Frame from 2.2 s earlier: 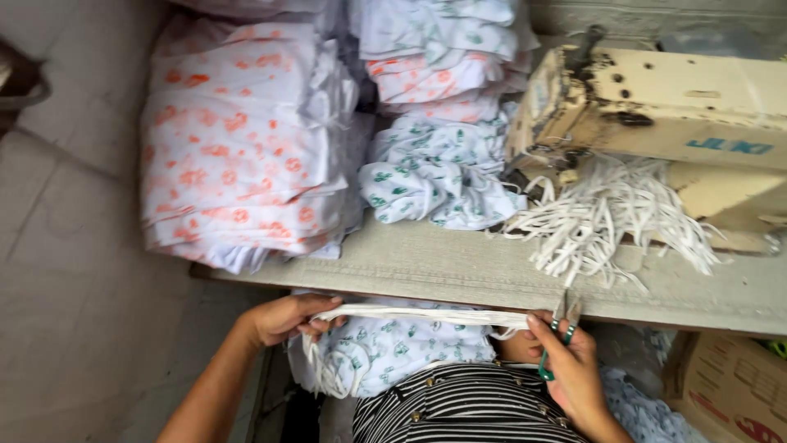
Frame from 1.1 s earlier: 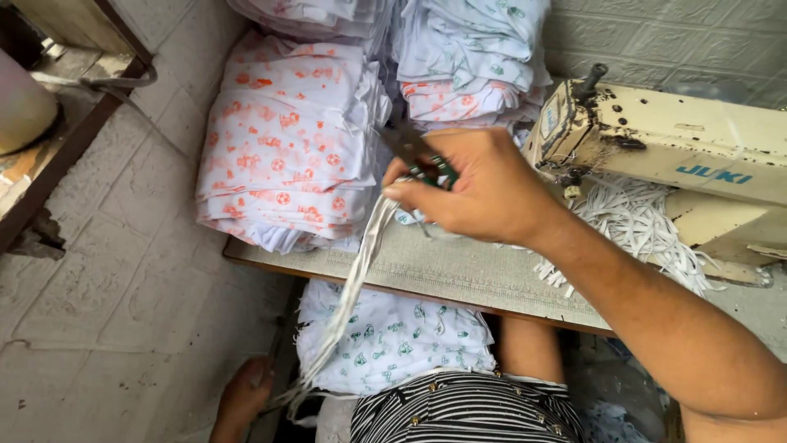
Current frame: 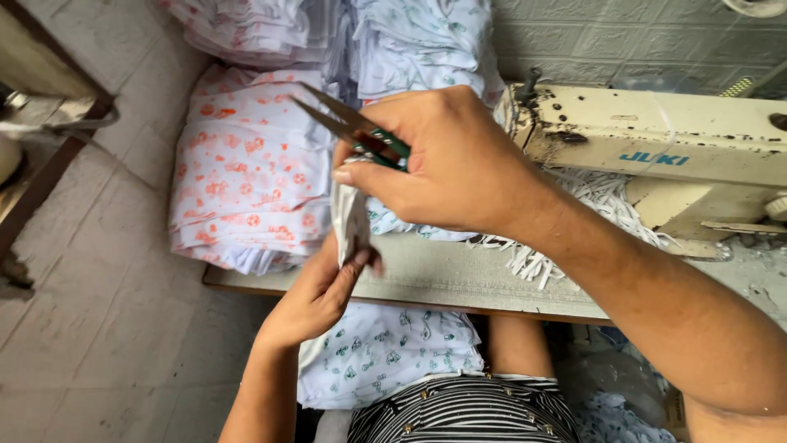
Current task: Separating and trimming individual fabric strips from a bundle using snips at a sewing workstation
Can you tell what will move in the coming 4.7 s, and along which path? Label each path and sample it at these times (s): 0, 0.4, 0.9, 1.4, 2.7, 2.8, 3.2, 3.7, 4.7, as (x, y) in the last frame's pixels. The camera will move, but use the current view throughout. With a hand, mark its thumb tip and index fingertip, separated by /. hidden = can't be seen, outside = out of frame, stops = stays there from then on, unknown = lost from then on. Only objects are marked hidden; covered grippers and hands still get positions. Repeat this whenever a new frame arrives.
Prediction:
green-handled thread snips: (357, 128) (576, 233) (537, 332) (534, 328) (534, 327) (535, 327) (535, 328) (533, 328) hidden
bundle of long white fabric strips: (348, 228) (421, 282) (402, 318) (403, 318) (399, 320) (399, 320) (394, 315) (396, 316) (496, 238)
left hand: (359, 260)/(377, 234) (350, 307)/(355, 324) (331, 314)/(326, 330) (334, 313)/(333, 335) (321, 313)/(309, 328) (318, 311)/(304, 329) (305, 306)/(297, 315) (300, 313)/(297, 320) (506, 244)/(505, 259)
right hand: (351, 167)/(344, 167) (541, 252)/(536, 246) (510, 331)/(508, 329) (507, 325)/(507, 319) (507, 325)/(506, 320) (508, 325)/(507, 320) (508, 325)/(507, 319) (507, 324)/(507, 320) (622, 242)/(609, 219)

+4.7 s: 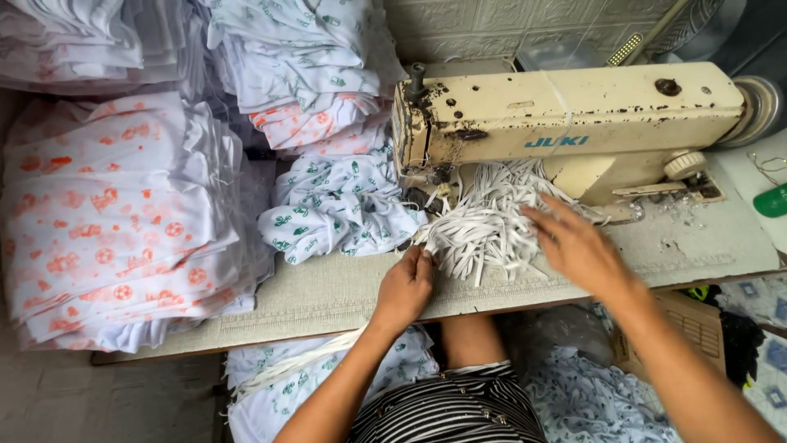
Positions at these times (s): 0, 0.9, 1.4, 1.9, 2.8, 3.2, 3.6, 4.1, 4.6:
green-handled thread snips: hidden (473, 297) (458, 283) (441, 266) (541, 288) (508, 286) (444, 267) (517, 304) (477, 322)
bundle of long white fabric strips: (416, 249) (433, 253) (434, 260) (405, 266) (324, 370) (314, 387) (332, 350) (346, 355) (331, 348)
left hand: (425, 255)/(429, 267) (434, 261)/(434, 274) (428, 261)/(433, 276) (400, 273)/(414, 261) (133, 436)/(151, 431) outside (324, 387)/(319, 335) (239, 409)/(272, 395) (212, 373)/(208, 398)
right hand: (538, 233)/(522, 211) (447, 264)/(447, 282) (451, 259)/(450, 281) (409, 276)/(404, 256) (504, 301)/(502, 303) (471, 295)/(469, 299) (400, 289)/(398, 283) (480, 307)/(474, 303) (449, 325)/(447, 321)

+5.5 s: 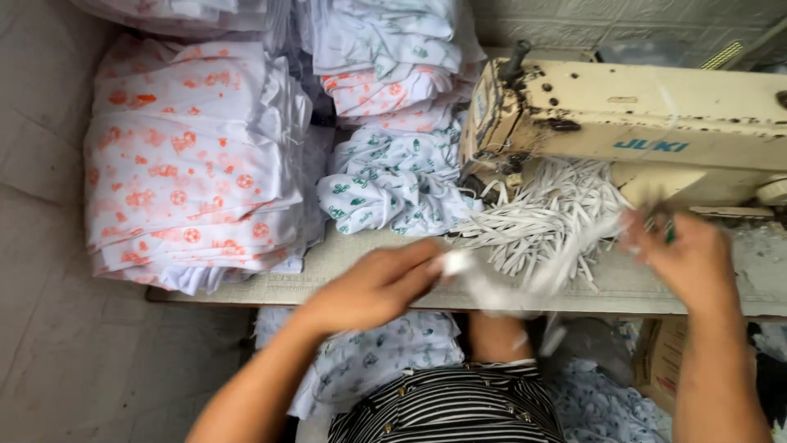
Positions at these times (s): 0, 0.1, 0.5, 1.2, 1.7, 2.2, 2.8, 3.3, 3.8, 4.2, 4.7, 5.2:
green-handled thread snips: (660, 224) (674, 206) (543, 295) (540, 266) (538, 239) (678, 227) (695, 251) (519, 333) (523, 332) (526, 330) (623, 329) (602, 343)
bundle of long white fabric strips: (510, 289) (531, 228) (509, 226) (501, 248) (498, 235) (479, 267) (452, 292) (373, 340) (366, 329) (373, 325) (465, 338) (506, 310)
left hand: (437, 272)/(438, 285) (484, 242)/(484, 255) (510, 237)/(509, 246) (498, 241)/(499, 249) (504, 231)/(515, 222) (416, 298)/(436, 295) (341, 323)/(359, 338) (272, 351)/(284, 350) (264, 335)/(268, 329) (262, 328)/(267, 322) (398, 320)/(403, 316) (461, 286)/(461, 293)
right hand: (624, 250)/(629, 243) (659, 206)/(656, 185) (539, 256)/(521, 288) (517, 244)/(507, 271) (496, 248)/(495, 227) (611, 234)/(612, 224) (636, 261)/(633, 249) (490, 335)/(487, 326) (496, 331)/(493, 322) (496, 329)/(494, 322) (590, 355)/(583, 317) (570, 358)/(574, 363)

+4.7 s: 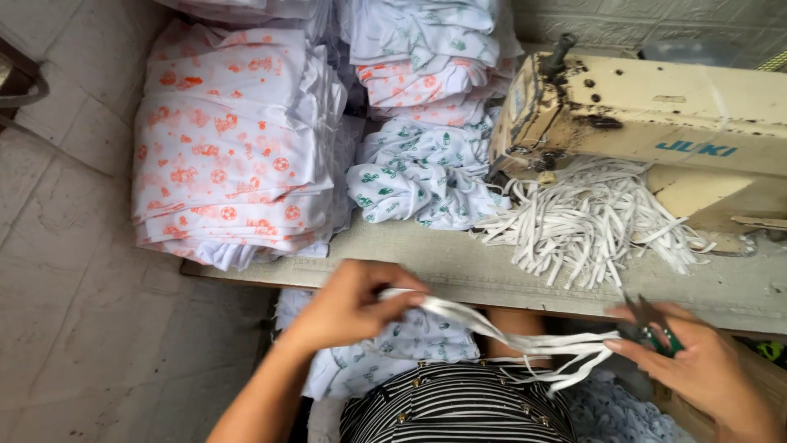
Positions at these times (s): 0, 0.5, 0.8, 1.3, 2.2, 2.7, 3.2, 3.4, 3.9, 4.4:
green-handled thread snips: (649, 330) (627, 342) (609, 316) (581, 277) (572, 275) (604, 258) (657, 230) (749, 221) outside (570, 245)
bundle of long white fabric strips: (486, 326) (530, 301) (568, 197) (551, 227) (541, 231) (518, 261) (545, 256) (580, 231) (473, 290) (494, 288)
left hand: (421, 301)/(426, 298) (486, 273)/(485, 280) (545, 206)/(551, 209) (555, 224)/(549, 227) (551, 228)/(548, 229) (552, 224)/(549, 226) (577, 218)/(580, 210) (547, 256)/(557, 229) (251, 344)/(266, 338) (491, 322)/(473, 305)
right hand: (613, 354)/(608, 315) (592, 355)/(596, 360) (692, 212)/(715, 173) (575, 216)/(563, 235) (563, 229)/(548, 254) (588, 227)/(563, 236) (598, 225)/(599, 217) (682, 194)/(691, 192) outside (522, 255)/(525, 257)

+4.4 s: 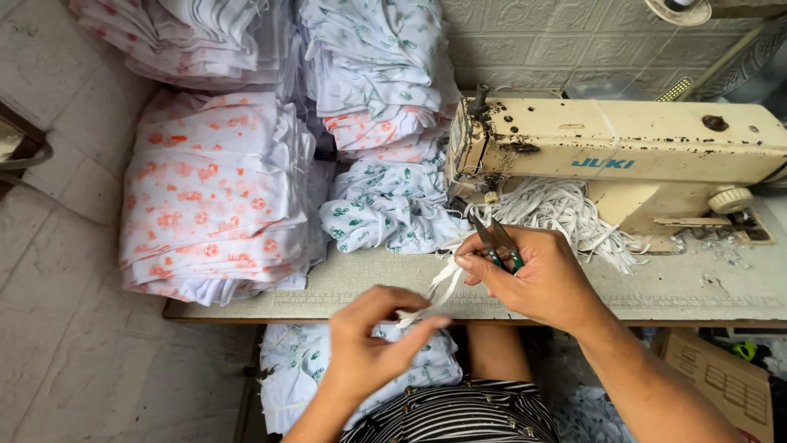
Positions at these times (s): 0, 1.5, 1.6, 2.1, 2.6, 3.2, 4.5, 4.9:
green-handled thread snips: (498, 249) (535, 242) (533, 242) (534, 258) (509, 275) (495, 238) (471, 215) (508, 188)
bundle of long white fabric strips: (440, 290) (422, 300) (419, 298) (418, 309) (437, 305) (438, 278) (413, 250) (431, 247)
left hand: (438, 318)/(424, 306) outside (309, 442)/outside (283, 380)/(294, 362) (404, 261)/(405, 257) (444, 256)/(448, 241) (444, 285)/(416, 289) (414, 305)/(413, 288)
right hand: (461, 261)/(465, 263) (492, 253)/(493, 251) (492, 252)/(493, 250) (495, 275)/(495, 269) (478, 282)/(474, 279) (453, 246)/(450, 238) (433, 229)/(437, 227) (465, 201)/(467, 195)

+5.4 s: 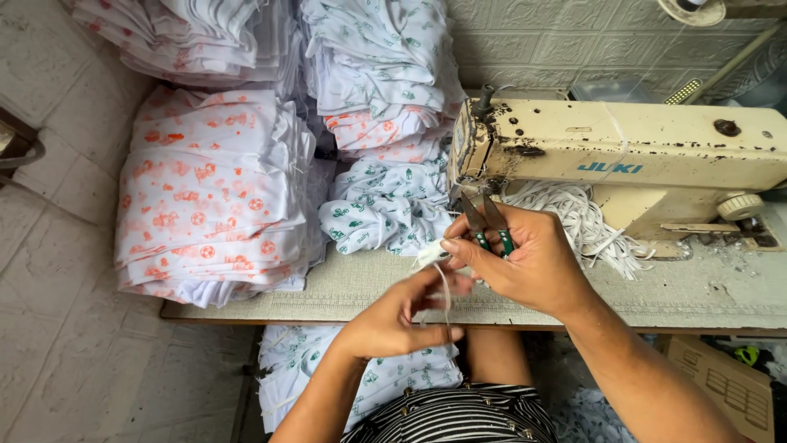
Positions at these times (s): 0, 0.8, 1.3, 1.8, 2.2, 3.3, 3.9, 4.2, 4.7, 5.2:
green-handled thread snips: (488, 229) (552, 180) (471, 248) (511, 334) (511, 334) (538, 339) hidden hidden hidden (505, 339)
bundle of long white fabric strips: (433, 261) (392, 281) (397, 295) (372, 350) (370, 332) (520, 330) (483, 239) (489, 254) (469, 276) (469, 323)
left hand: (458, 332)/(466, 267) (294, 393)/(306, 386) (397, 336)/(402, 258) (255, 367)/(274, 352) (248, 339)/(256, 328) (504, 319)/(518, 317) (483, 244)/(488, 247) (487, 259)/(487, 261) (487, 267)/(486, 267) (461, 319)/(468, 323)
right hand: (447, 244)/(451, 239) (501, 195)/(502, 190) (428, 275)/(428, 268) (487, 341)/(485, 336) (485, 337)/(485, 333) (496, 353)/(491, 328) (576, 254)/(555, 258) (510, 278)/(494, 295) (502, 270)/(494, 276) (484, 329)/(485, 327)

